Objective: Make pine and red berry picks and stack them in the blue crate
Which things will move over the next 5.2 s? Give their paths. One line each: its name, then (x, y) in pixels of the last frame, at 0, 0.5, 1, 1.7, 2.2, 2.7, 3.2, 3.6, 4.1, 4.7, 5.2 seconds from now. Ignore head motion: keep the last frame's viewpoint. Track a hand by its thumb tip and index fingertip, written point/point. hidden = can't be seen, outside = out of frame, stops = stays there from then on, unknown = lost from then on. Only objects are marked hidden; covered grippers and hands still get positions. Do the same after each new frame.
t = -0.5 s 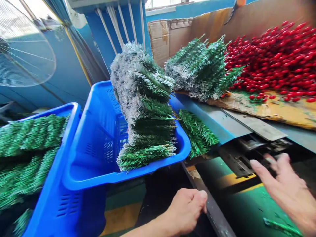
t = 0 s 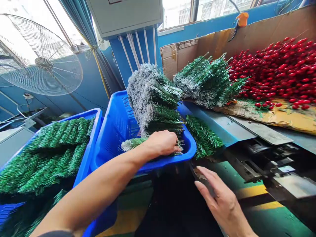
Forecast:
frosted pine sprig bunch: (136, 144) (116, 146) (102, 106) (216, 154) (236, 162) (231, 172) (236, 178) (240, 183) (244, 183) (261, 189) outside
red berry sprig: hidden hidden hidden hidden hidden (279, 99) (305, 111) outside hidden hidden hidden
left hand: (182, 150)/(175, 146) (142, 119)/(139, 124) (102, 83)/(101, 89) (218, 140)/(219, 139) (226, 144)/(235, 145) (228, 155)/(234, 167) unknown
right hand: (200, 184)/(198, 169) (156, 157)/(152, 156) (157, 153)/(155, 155) (222, 159)/(215, 147) (235, 166)/(228, 154) (272, 98)/(279, 96) unknown

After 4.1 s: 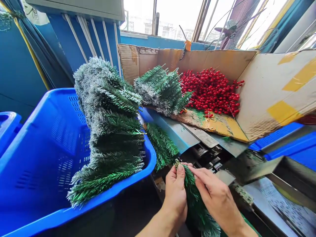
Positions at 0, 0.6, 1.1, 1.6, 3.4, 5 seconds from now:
frosted pine sprig bunch: (197, 201) (210, 202) (238, 183) (279, 208) stops
green pine sprig bunch: (162, 144) (162, 144) (162, 144) (162, 144) (188, 127) (188, 176)
left hand: (183, 164)/(188, 165) (186, 171)/(201, 171) (202, 204)/(202, 199) (201, 206)/(202, 204) (178, 169)/(175, 155) (199, 184)/(195, 175)
right hand: (195, 178)/(185, 168) (208, 192)/(195, 176) (220, 168)/(211, 159) (220, 164)/(228, 149) (192, 124)/(187, 125) (208, 201)/(200, 203)

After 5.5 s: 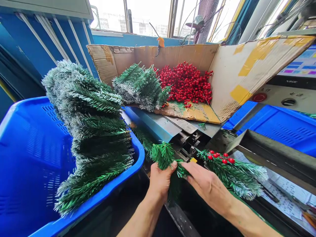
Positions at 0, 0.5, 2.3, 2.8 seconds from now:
right hand: (190, 174)/(180, 170) (200, 146)/(196, 147) (146, 178)/(145, 167) (145, 191)/(143, 182)

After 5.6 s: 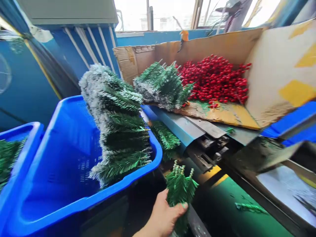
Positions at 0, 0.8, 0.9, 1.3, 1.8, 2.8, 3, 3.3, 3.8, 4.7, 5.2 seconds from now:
frosted pine sprig bunch: (180, 194) (180, 185) (180, 186) (182, 182) (191, 180) (196, 177) (202, 180) (204, 178) (196, 181) (224, 190) (250, 175)
left hand: (190, 205)/(186, 197) (186, 191)/(185, 183) (187, 191)/(186, 183) (187, 189)/(186, 180) (203, 205)/(196, 183) (199, 164)/(202, 170) (189, 159)/(193, 165) (178, 152)/(183, 157) (183, 160)/(187, 160) (207, 170)/(207, 169) (196, 172)/(198, 174)

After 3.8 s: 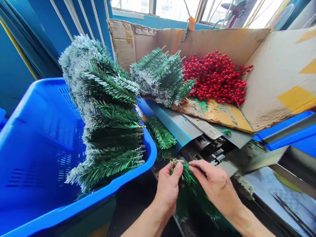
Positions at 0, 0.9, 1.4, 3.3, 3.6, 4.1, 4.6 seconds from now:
frosted pine sprig bunch: (193, 186) (226, 200) (246, 180) (270, 197) stops
green pine sprig bunch: (161, 134) (161, 134) (161, 134) hidden (178, 153) (187, 167) (190, 171)
left hand: (182, 164)/(185, 163) (209, 177)/(206, 174) (194, 176)/(194, 177) (177, 159)/(164, 141) (178, 150)/(176, 146) (189, 160)/(185, 154) (194, 163)/(190, 163)
right hand: (192, 169)/(186, 168) (223, 186)/(209, 174) (223, 160)/(215, 153) unknown

